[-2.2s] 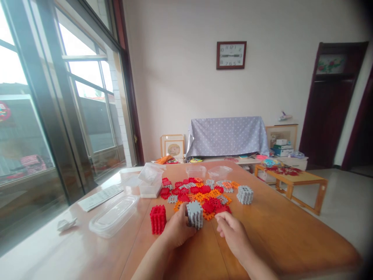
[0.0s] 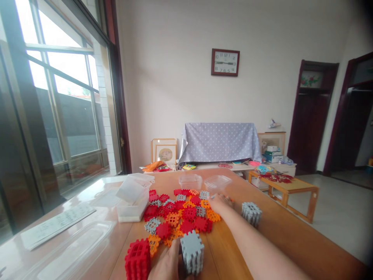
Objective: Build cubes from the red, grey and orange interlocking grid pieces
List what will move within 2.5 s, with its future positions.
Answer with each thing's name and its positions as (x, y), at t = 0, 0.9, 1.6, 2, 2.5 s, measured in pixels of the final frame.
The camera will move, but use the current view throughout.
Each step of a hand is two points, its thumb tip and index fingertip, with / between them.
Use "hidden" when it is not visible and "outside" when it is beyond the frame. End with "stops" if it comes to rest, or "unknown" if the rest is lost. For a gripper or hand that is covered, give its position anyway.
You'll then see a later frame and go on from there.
grey grid cube: (192, 252) (193, 252) (193, 253) (192, 256) (192, 263)
pile of red, grey and orange grid pieces: (180, 214) (178, 214) (174, 220) stops
left hand: outside/(183, 248) outside/(183, 247) outside/(184, 260) outside/(186, 249) (185, 247)/(183, 259)
right hand: (209, 196)/(215, 198) (208, 196)/(207, 203) (219, 219)/(211, 217) (219, 241)/(209, 241) (198, 245)/(195, 255)

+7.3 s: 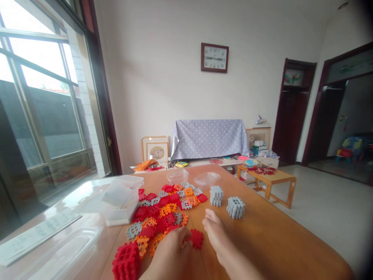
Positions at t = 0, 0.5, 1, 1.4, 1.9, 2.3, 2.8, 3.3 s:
red grid piece: (202, 198) (202, 198) (202, 199) (202, 211) (203, 230) stops
left hand: (187, 246)/(190, 247) (186, 251)/(188, 251) (190, 255)/(187, 235) (187, 252)/(186, 239) (185, 238)/(187, 230) (188, 240)/(191, 236) (186, 240)/(190, 237) (185, 242)/(189, 238)
right hand: (203, 224)/(204, 211) (190, 217)/(187, 211) (179, 206)/(184, 203) (185, 213)/(189, 210) (197, 202)/(195, 202) (213, 211)/(212, 210) (232, 211)/(254, 201) unknown

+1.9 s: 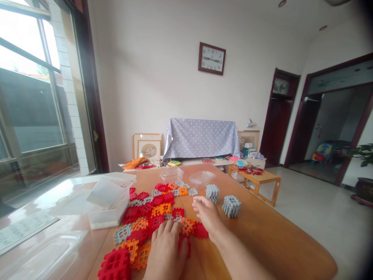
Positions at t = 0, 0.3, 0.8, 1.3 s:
left hand: (182, 240)/(184, 231) (185, 241)/(188, 237) (183, 242)/(187, 238) (182, 244)/(186, 239)
right hand: (195, 201)/(192, 201) (211, 210)/(209, 209) (228, 210)/(249, 200) unknown

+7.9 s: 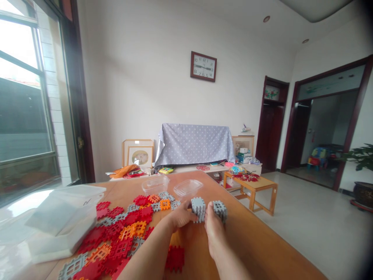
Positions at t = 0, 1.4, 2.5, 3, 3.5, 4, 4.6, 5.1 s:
orange grid piece: hidden hidden hidden (154, 264) (154, 264) (154, 264) outside (133, 277)
left hand: (197, 220)/(199, 206) (193, 199)/(195, 198) (180, 195)/(186, 200) outside outside outside outside outside

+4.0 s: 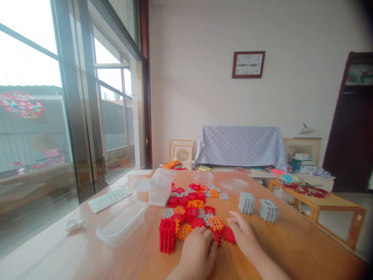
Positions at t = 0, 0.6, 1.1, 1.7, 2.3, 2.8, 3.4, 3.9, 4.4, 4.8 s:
red grid piece: (229, 235) (229, 235) (229, 235) (229, 235) (230, 240) (231, 234) (238, 226) (233, 238) (233, 236) (232, 234)
orange grid piece: (216, 224) (217, 223) (224, 210) (232, 209) stops
orange grid piece: hidden hidden (223, 230) (223, 230) (223, 230) (225, 225) (230, 214) (226, 224) (227, 222) (228, 220)
left hand: (215, 244)/(214, 248) (218, 251)/(214, 245) (210, 239)/(212, 241) (206, 241)/(211, 241) (216, 255)/(213, 246) (213, 251)/(211, 244) (211, 250)/(212, 243) (215, 249)/(214, 239) (210, 248)/(213, 240) (211, 248)/(213, 242)
right hand: (231, 220)/(229, 214) (220, 232)/(217, 217) (228, 218)/(227, 214) (234, 217)/(233, 214) (226, 249)/(229, 239) (231, 236)/(228, 224) (238, 224)/(235, 222) (239, 228)/(236, 225) unknown

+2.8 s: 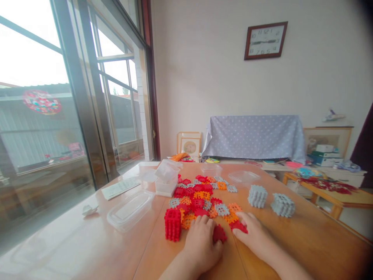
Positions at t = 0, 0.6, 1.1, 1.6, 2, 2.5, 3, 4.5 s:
red grid piece: (238, 227) (246, 220) (240, 231) (240, 229) (239, 227) (244, 216) (233, 215) (223, 233)
orange grid piece: (231, 218) (237, 207) (233, 216) (234, 215) (235, 213) (241, 208) hidden (241, 209)
left hand: (218, 243)/(216, 236) (216, 241)/(217, 235) (220, 242)/(219, 231) (215, 240)/(218, 232) (216, 240)/(218, 234) (215, 240)/(218, 235) (217, 242)/(220, 225) (218, 242)/(220, 234)
right hand: (237, 229)/(235, 217) (246, 218)/(243, 215) (247, 222)/(243, 218) unknown

